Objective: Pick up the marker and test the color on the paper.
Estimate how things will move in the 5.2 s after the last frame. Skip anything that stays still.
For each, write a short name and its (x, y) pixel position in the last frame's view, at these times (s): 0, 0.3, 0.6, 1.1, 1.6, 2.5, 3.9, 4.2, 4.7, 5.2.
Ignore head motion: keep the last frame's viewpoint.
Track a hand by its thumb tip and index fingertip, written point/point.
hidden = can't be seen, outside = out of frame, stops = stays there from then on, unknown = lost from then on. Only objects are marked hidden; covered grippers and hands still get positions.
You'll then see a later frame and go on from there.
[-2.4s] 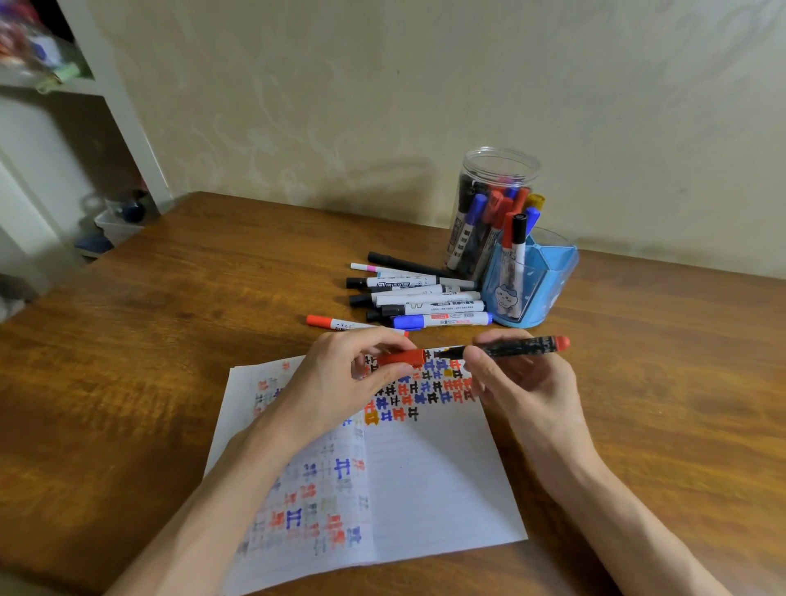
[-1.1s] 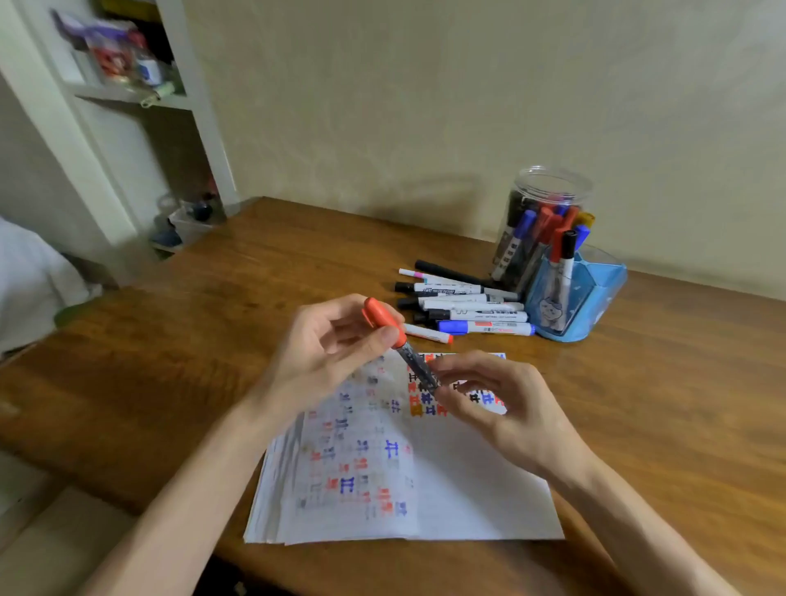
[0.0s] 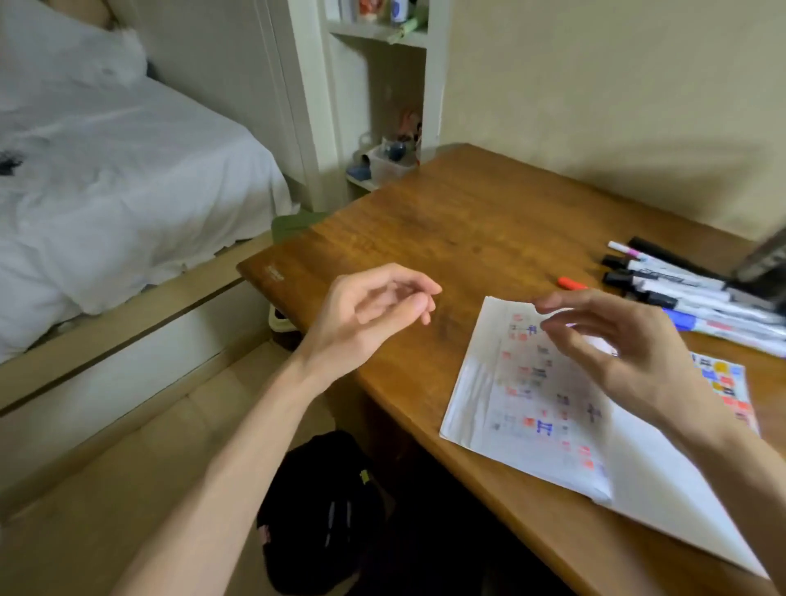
white marker with red cap: (582, 288) (582, 288) (582, 288) (627, 295) outside outside outside outside outside outside
left hand: (421, 301)/(433, 295) (587, 310)/(597, 304) (678, 307)/(700, 288) (635, 288)/(644, 282) outside outside outside outside outside outside
right hand: (552, 328)/(541, 313) (692, 382)/(682, 361) outside outside outside outside outside outside outside outside

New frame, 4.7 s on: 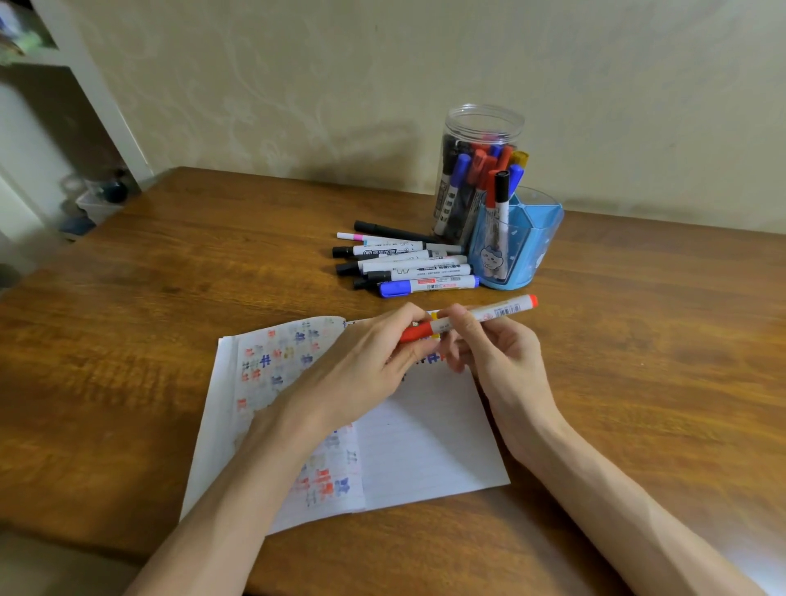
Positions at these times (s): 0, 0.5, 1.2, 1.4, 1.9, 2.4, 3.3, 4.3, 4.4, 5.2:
white marker with red cap: (469, 317) (478, 321) (477, 319) (467, 332) (463, 336) (462, 335) (471, 332) (463, 324) (455, 325) (450, 333)
left hand: (434, 340)/(431, 344) (443, 336)/(426, 367) (375, 317)/(393, 309) (383, 333)/(404, 311) (382, 338)/(396, 314) (380, 338)/(395, 313) (384, 342)/(396, 319) (389, 344)/(403, 323) (390, 344)/(405, 323) (401, 345)/(416, 335)
right hand: (453, 306)/(441, 340) (451, 310)/(442, 335) (436, 327)/(436, 333) (426, 341)/(429, 348) (422, 344)/(426, 353) (421, 346)/(426, 357) (427, 338)/(431, 349) (438, 330)/(434, 327) (440, 327)/(429, 326) (434, 337)/(423, 334)

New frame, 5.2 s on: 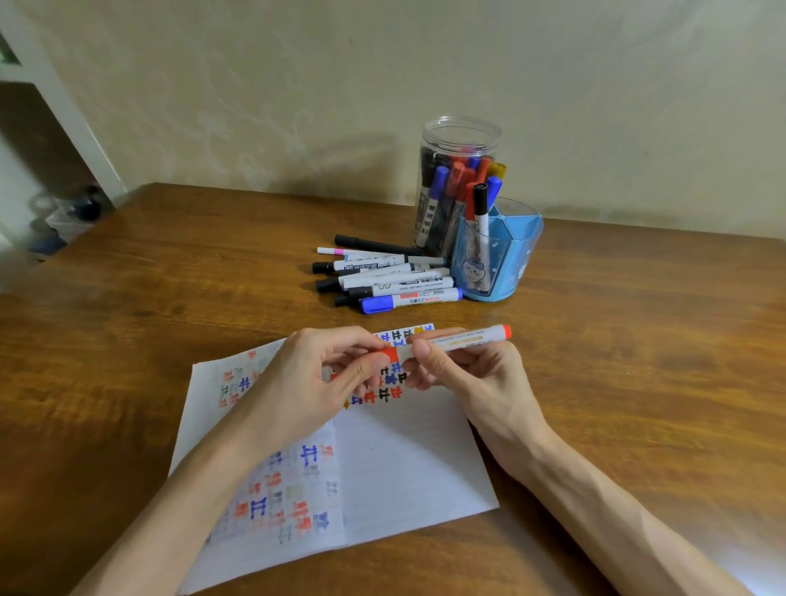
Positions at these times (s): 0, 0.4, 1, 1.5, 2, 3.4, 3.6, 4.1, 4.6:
white marker with red cap: (440, 344) (443, 267) (506, 169) (519, 218) (513, 238) stops
white marker with blue cap: (411, 299) (411, 299) (411, 299) (411, 299) (411, 299) (474, 319) (478, 316) (479, 316) (469, 321)
blue pen holder: (496, 254) (496, 254) (508, 246) (517, 246) (517, 245) (504, 247) stops
left hand: (387, 361)/(403, 350) (414, 255)/(419, 248) (512, 127)/(523, 71) (534, 181)/(538, 158) (432, 235)/(435, 213) (449, 349)/(443, 319) (432, 333)/(436, 339) (430, 345)/(436, 343) (436, 345)/(434, 351)
right hand: (422, 350)/(411, 347) (484, 303)/(496, 270) (504, 300)/(547, 233) (511, 300)/(547, 234) (510, 301)/(549, 239) (465, 304)/(460, 335) (463, 302)/(457, 336) (458, 311)/(444, 329) (452, 305)/(444, 347)

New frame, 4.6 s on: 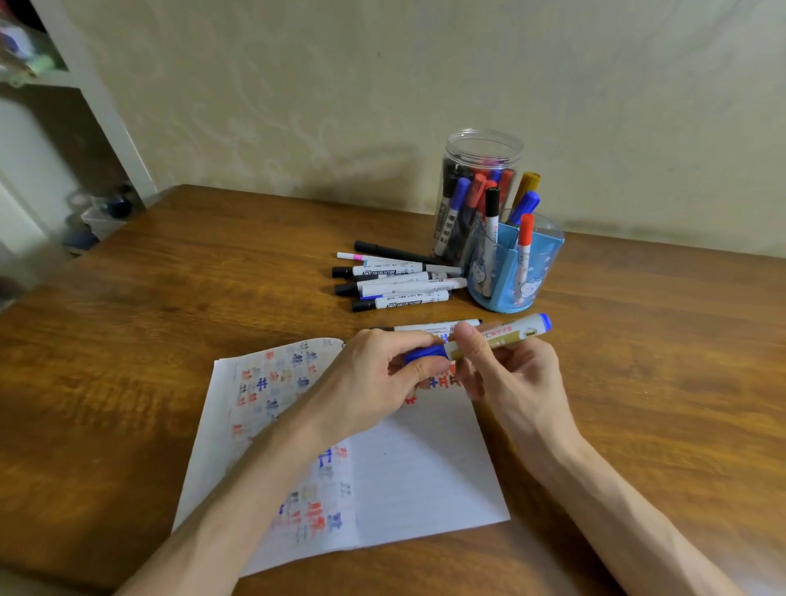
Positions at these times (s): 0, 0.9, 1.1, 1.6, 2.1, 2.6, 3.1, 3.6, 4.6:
white marker with blue cap: (479, 339) (475, 342) (573, 311) (480, 356) (473, 361) (474, 362) (473, 362) (476, 361) (452, 353)
left hand: (446, 362)/(443, 368) (444, 364)/(440, 368) (404, 339)/(406, 362) (415, 352)/(417, 343) (407, 352)/(407, 340) (405, 354)/(406, 342) (407, 352)/(406, 338) (406, 356)/(412, 335) (409, 370)/(421, 348)
right hand: (463, 324)/(454, 364) (461, 329)/(451, 353) (537, 297)/(528, 325) (445, 362)/(441, 370) (438, 364)/(438, 371) (439, 367)/(441, 380) (437, 367)/(438, 379) (440, 366)/(443, 381) (458, 351)/(440, 351)

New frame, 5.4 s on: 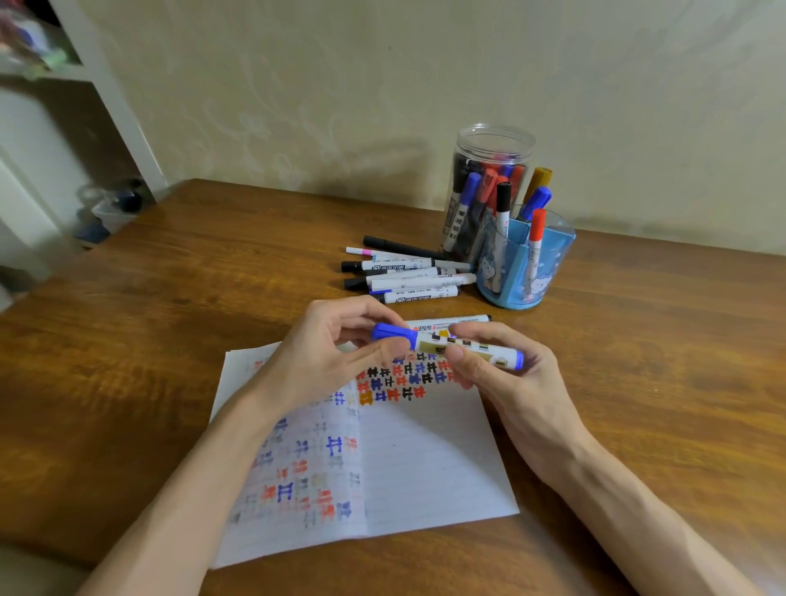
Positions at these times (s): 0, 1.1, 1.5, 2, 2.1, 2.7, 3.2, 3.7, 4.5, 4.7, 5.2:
white marker with blue cap: (448, 347) outside hidden hidden hidden hidden hidden hidden hidden hidden hidden
white marker with black cap: (421, 322) (421, 322) (421, 322) (421, 322) (421, 322) (438, 296) (493, 324) (504, 333) (487, 339) stops
left hand: (408, 347)/(410, 326) outside outside (303, 361)/(309, 347) (340, 331)/(343, 314) (403, 308)/(402, 295) (431, 345)/(438, 357) (405, 333)/(413, 325) (407, 362)/(409, 342) stops
right hand: (456, 359)/(451, 344) (114, 486)/(82, 463) (122, 481)/(91, 471) (357, 385)/(348, 367) (386, 370)/(380, 351) (451, 331)/(447, 323) (466, 314)/(461, 338) (459, 341)/(461, 351) (441, 354)/(443, 364) (438, 359)/(441, 366) (440, 362)/(443, 369)

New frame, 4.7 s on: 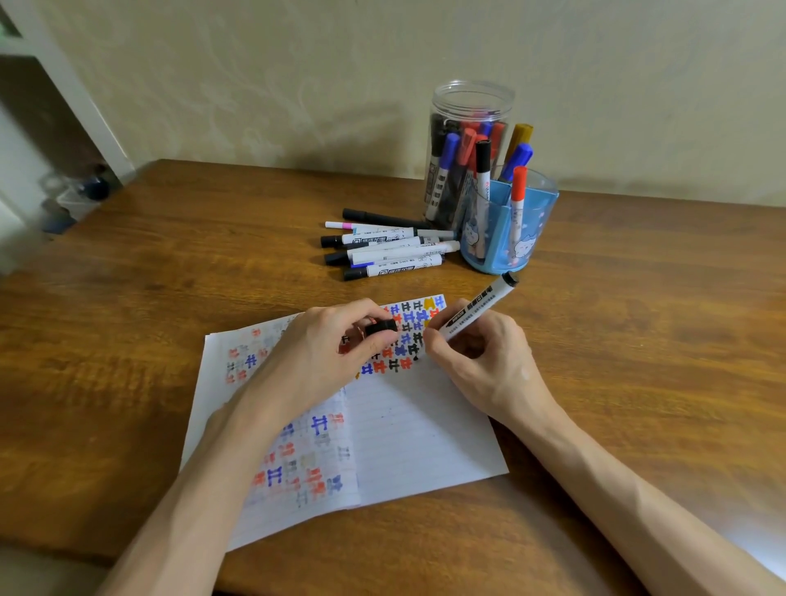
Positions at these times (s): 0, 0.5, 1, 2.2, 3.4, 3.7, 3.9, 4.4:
white marker with black cap: (470, 312) (473, 313) (475, 315) (494, 304) (436, 302) (449, 246) (470, 202) (536, 140)
left hand: (396, 337)/(396, 320) (394, 337)/(395, 319) (394, 337)/(394, 320) (396, 349)/(395, 321) (385, 312)/(390, 296) (424, 227)/(430, 210) (449, 170)/(455, 150) (525, 100)/(535, 78)
right hand: (427, 332)/(430, 338) (428, 334)/(432, 342) (426, 334)/(430, 342) (447, 308)/(447, 311) (469, 299)/(468, 291) (494, 274)/(497, 257) (519, 261)/(542, 219) (525, 268)/(558, 215)

